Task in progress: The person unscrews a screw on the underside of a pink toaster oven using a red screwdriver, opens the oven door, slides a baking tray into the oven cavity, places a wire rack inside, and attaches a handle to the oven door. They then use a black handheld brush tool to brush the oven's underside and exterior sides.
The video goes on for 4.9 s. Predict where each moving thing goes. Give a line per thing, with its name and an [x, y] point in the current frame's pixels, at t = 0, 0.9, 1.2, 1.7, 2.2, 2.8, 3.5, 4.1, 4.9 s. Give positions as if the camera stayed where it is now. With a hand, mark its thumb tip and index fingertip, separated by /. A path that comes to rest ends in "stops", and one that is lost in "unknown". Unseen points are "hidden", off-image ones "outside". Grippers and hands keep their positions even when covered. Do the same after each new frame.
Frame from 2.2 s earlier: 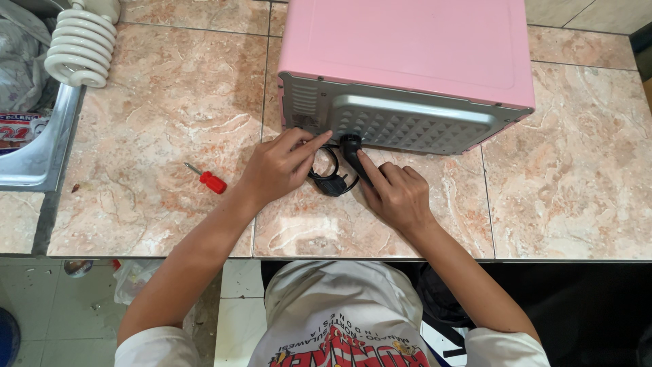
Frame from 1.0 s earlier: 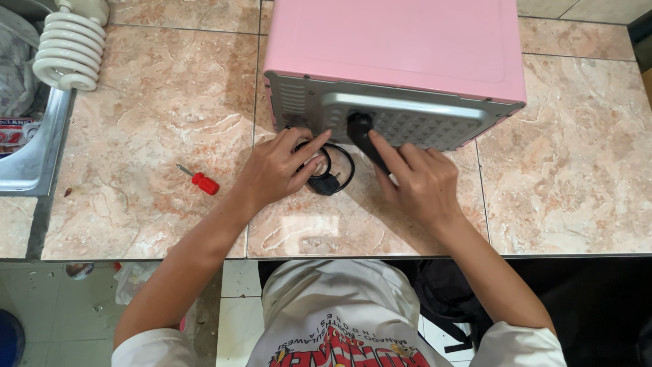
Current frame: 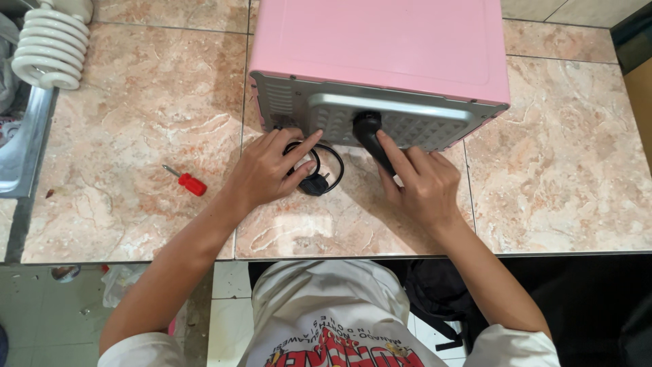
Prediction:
black handheld brush: [373, 138] [377, 147] [373, 152] [378, 148] [398, 134] [393, 147] [398, 153] [404, 161] [415, 160]
left hand: [311, 163]/[319, 134] [321, 175]/[327, 145] [324, 180]/[330, 148] [331, 194]/[338, 152] [342, 193]/[349, 151] [364, 187]/[365, 142] [364, 187]/[366, 143] [365, 188]/[368, 148] [371, 196]/[373, 156]
right hand: [386, 161]/[383, 134] [388, 170]/[388, 143] [385, 175]/[380, 147] [391, 174]/[387, 144] [412, 159]/[413, 131] [408, 171]/[404, 141] [413, 179]/[409, 150] [415, 185]/[412, 159] [427, 187]/[425, 159]

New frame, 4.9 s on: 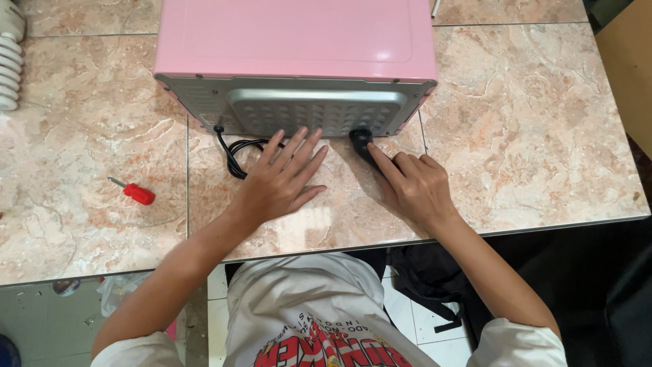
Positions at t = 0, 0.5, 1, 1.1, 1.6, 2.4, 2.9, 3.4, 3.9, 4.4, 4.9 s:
pink toaster oven: [296, 64] [296, 64] [296, 64] [296, 64] [296, 64] [296, 64] [296, 64] [296, 64] [296, 64] [296, 64] [308, 56]
black handheld brush: [364, 147] [381, 136] [397, 129] [404, 122] [392, 147] [399, 142] [414, 127] [431, 105] [371, 107] [420, 99] [358, 99]
left hand: [325, 187]/[322, 147] [324, 186]/[318, 151] [339, 186]/[337, 151] [344, 184]/[343, 149] [346, 176]/[349, 143] [344, 175]/[347, 143] [344, 174]/[347, 143] [335, 164]/[337, 134] [306, 145]/[302, 115] [215, 111]/[167, 80] [212, 115]/[174, 82]
right hand: [381, 173]/[372, 145] [397, 157]/[393, 131] [412, 149]/[411, 124] [419, 145]/[419, 116] [403, 165]/[402, 142] [411, 161]/[410, 138] [426, 148]/[428, 118] [434, 127]/[449, 96] [358, 127]/[387, 96] [405, 113]/[432, 96] [345, 117]/[370, 96]

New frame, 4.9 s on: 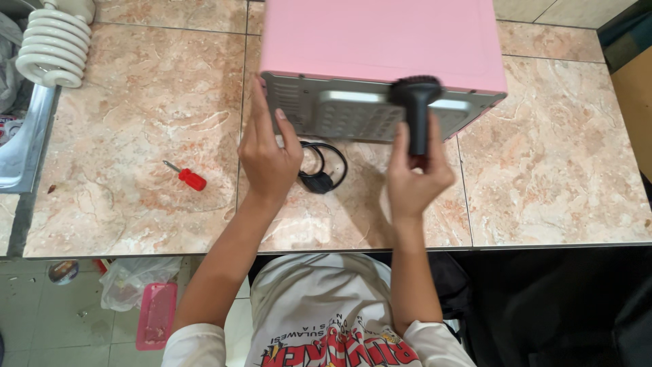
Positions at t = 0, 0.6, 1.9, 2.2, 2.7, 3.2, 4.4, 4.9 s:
pink toaster oven: [381, 66] [413, 66] stops
black handheld brush: [417, 110] [376, 122] [344, 147] [349, 136] [353, 159] [423, 156] [429, 162] [425, 167]
left hand: [277, 111]/[253, 78] [316, 137]/[312, 102] [299, 123]/[307, 104] [299, 123]/[306, 105] [305, 122]/[307, 106] [320, 122]/[300, 100] [297, 152]/[297, 146] [329, 141]/[293, 100]
right hand: [402, 126]/[428, 108] [365, 139]/[390, 120] [338, 158]/[356, 136] [341, 151]/[363, 129] [352, 172]/[366, 152] [418, 171]/[434, 161] [444, 158]/[464, 141] [483, 111]/[485, 88]

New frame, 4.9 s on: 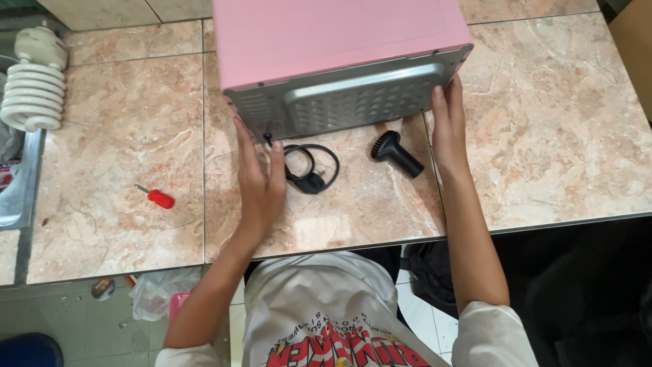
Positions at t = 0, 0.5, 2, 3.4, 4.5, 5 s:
pink toaster oven: [340, 61] [288, 57] [279, 86] [266, 90] [294, 61] [288, 59]
left hand: [276, 144]/[234, 111] [207, 89]/[184, 68] [290, 192]/[252, 152] [240, 178]/[202, 156] [260, 156]/[207, 130] [202, 130]/[198, 109]
right hand: [437, 90]/[445, 64] [362, 141]/[395, 91] [412, 102]/[401, 79] [402, 62]/[397, 55] [433, 27]/[405, 29] [426, 51]/[397, 55]

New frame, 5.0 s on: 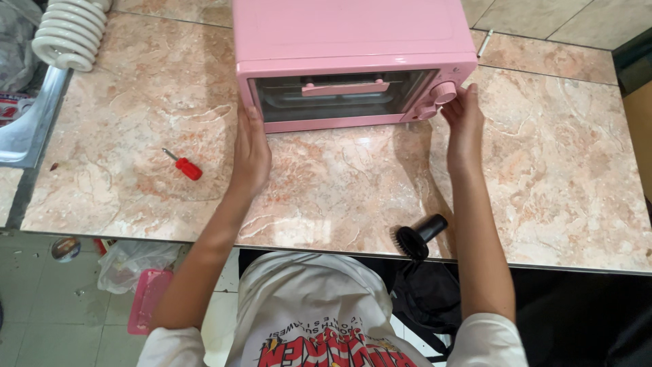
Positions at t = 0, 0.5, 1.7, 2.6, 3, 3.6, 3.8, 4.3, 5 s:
pink toaster oven: [351, 61] [336, 40] stops
black handheld brush: [421, 236] [421, 236] [415, 114] [482, 70] [415, 78] [487, 84] [470, 106] [466, 101] [429, 126]
left hand: [252, 110]/[244, 88] [287, 162]/[245, 128] [348, 121]/[352, 95] [381, 96]/[380, 65] [379, 93]/[379, 63] [378, 95]/[379, 68] [384, 97]/[382, 66] [425, 101]/[432, 70] [396, 96]/[404, 79]
right hand: [478, 86]/[445, 82] [429, 211]/[419, 200] [416, 135]/[431, 106] [479, 79]/[493, 58] [413, 92]/[423, 72] [498, 80]/[491, 80] [479, 101]/[464, 104] [478, 100]/[463, 97] [437, 127]/[422, 121]

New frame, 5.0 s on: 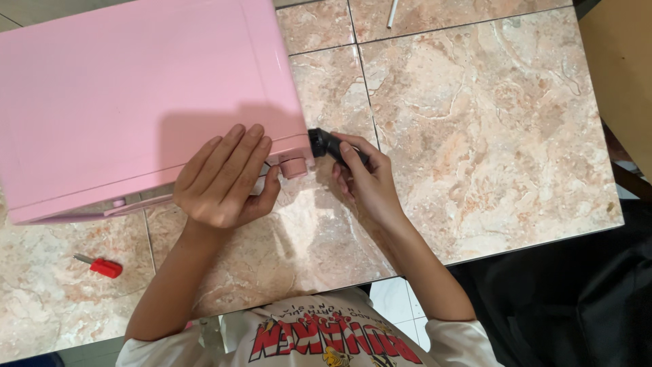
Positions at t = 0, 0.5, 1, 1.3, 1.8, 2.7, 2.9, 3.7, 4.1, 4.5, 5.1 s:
pink toaster oven: [148, 110] [148, 110] [148, 110] [148, 110] [148, 110] [209, 85] [234, 81] [259, 84] stops
black handheld brush: [335, 147] [332, 152] [334, 152] [343, 131] [354, 125] [313, 110] [330, 91] [215, 185] [177, 229] [211, 224] [188, 216]
left hand: [264, 158]/[266, 138] [262, 158]/[265, 137] [267, 152]/[268, 132] [267, 167]/[263, 140] [135, 191]/[33, 166] [230, 197]/[96, 185] [269, 210]/[148, 189] [170, 181]/[164, 168] [156, 184]/[153, 170] [143, 184]/[145, 171] [164, 160]/[180, 155]
right hand: [344, 146]/[330, 138] [339, 149]/[326, 147] [339, 147]/[326, 147] [352, 130]/[340, 126] [363, 123]/[359, 119] [307, 107]/[310, 85] [325, 84]/[323, 67] [208, 185]/[215, 166] [183, 233]/[157, 226] [227, 245]/[192, 226] [210, 231]/[166, 221]

